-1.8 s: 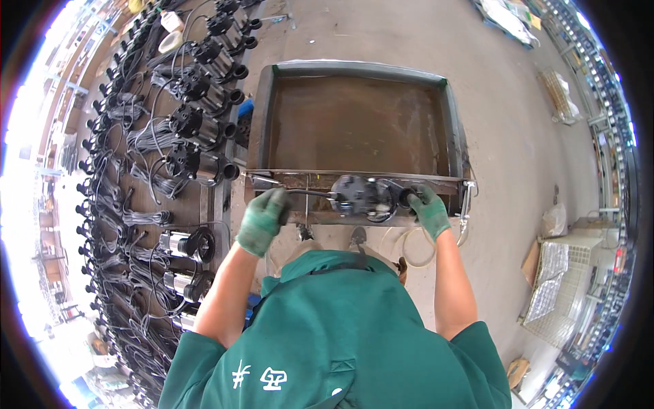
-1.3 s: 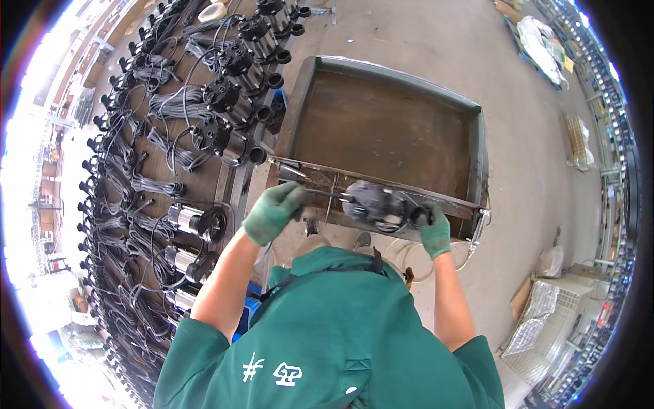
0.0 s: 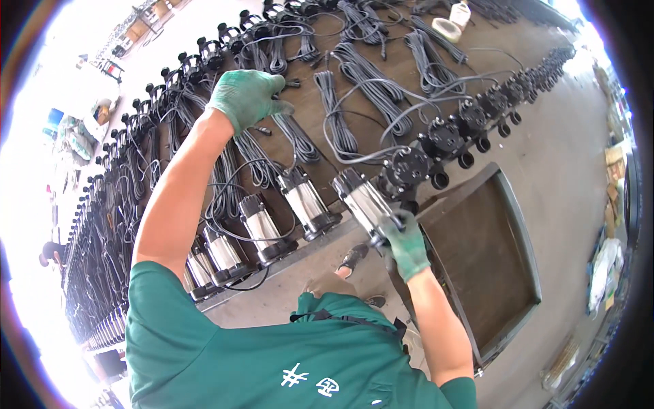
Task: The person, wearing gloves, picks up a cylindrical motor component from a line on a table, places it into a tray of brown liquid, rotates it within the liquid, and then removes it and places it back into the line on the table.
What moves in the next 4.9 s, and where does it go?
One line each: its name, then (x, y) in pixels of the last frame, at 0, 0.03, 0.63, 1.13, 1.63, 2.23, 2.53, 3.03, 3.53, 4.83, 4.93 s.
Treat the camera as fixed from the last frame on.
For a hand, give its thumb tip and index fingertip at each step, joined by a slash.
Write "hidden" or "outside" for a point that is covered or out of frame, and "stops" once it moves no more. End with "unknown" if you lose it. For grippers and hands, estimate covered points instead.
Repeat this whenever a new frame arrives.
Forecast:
steel and black cylindrical pump motor with cable: (366, 204) (362, 199) (338, 181) (337, 175) stops
steel and black cylindrical pump motor with cable: (407, 171) (407, 171) (407, 171) (403, 171) (451, 250) (425, 306) (424, 299) (420, 293) stops
left hand: (291, 112)/(269, 95) (289, 108)/(267, 92) (264, 125)/(256, 124) (405, 152)/(407, 147) (487, 257)/(467, 268) (411, 255)/(400, 260) (406, 254)/(391, 261) (411, 289)/(410, 270) (411, 291)/(411, 266) stops
right hand: (383, 223)/(391, 221) (375, 212)/(384, 210) (349, 191)/(360, 190) (406, 250)/(405, 243) (434, 295)/(436, 283) (454, 333)/(460, 324) (453, 322)/(457, 321) (447, 377)/(448, 384) (463, 371)/(459, 369) (440, 338)/(439, 332) (440, 339)/(440, 332)

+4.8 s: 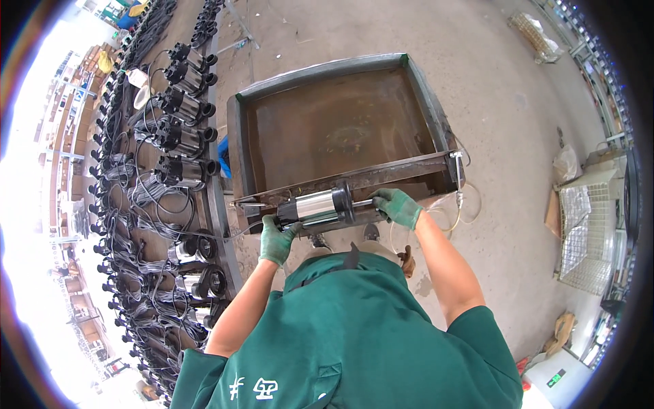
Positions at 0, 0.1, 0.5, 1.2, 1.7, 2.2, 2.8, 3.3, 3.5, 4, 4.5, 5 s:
metal air nozzle on clear hose: (458, 169) (458, 169) (458, 169) (458, 169) (458, 169) (458, 169) (458, 169) (458, 169) (458, 169) (458, 169) (453, 156) (390, 201)
right hand: (374, 203)/(370, 202) (373, 205)/(369, 201) (371, 191)/(368, 201) (374, 189)/(375, 191) (375, 188)/(375, 196) (373, 201)/(368, 192) (376, 212)/(369, 195) (376, 208)/(371, 185) (379, 207)/(371, 189) (446, 187)/(456, 177) (444, 157)/(453, 153) (390, 193)/(385, 196)

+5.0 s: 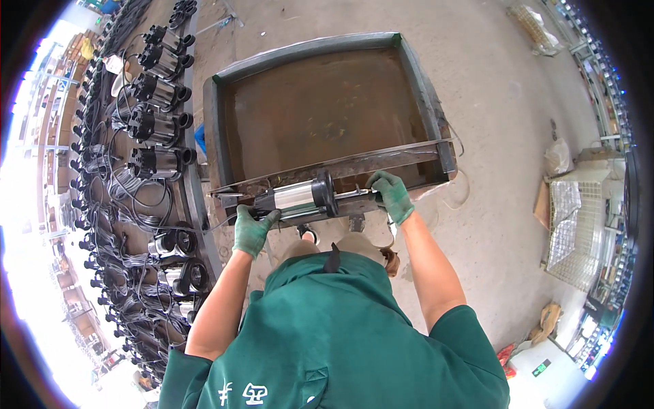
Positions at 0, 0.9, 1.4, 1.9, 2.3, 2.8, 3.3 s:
steel and black cylindrical pump motor with cable: (295, 199) (294, 196) (296, 196) (307, 195) (311, 194) (319, 193) (320, 192)
metal air nozzle on clear hose: (376, 192) (375, 192) (456, 148) (451, 142) (440, 162) stops
metal socket tool: (229, 194) (229, 194) (229, 194) (229, 194) (234, 195) (230, 209) (240, 212)
left hand: (279, 213)/(256, 208) (278, 211)/(256, 209) (278, 210)/(259, 206) (250, 200)/(238, 199) (229, 186)/(231, 190) (228, 204)/(228, 205) (238, 201)/(246, 207)
right hand: (376, 182)/(371, 186) (375, 182)/(370, 184) (454, 153)/(457, 145) (443, 139)/(449, 135) (315, 165)/(320, 160) (321, 164)/(324, 162) (322, 163)/(325, 160)

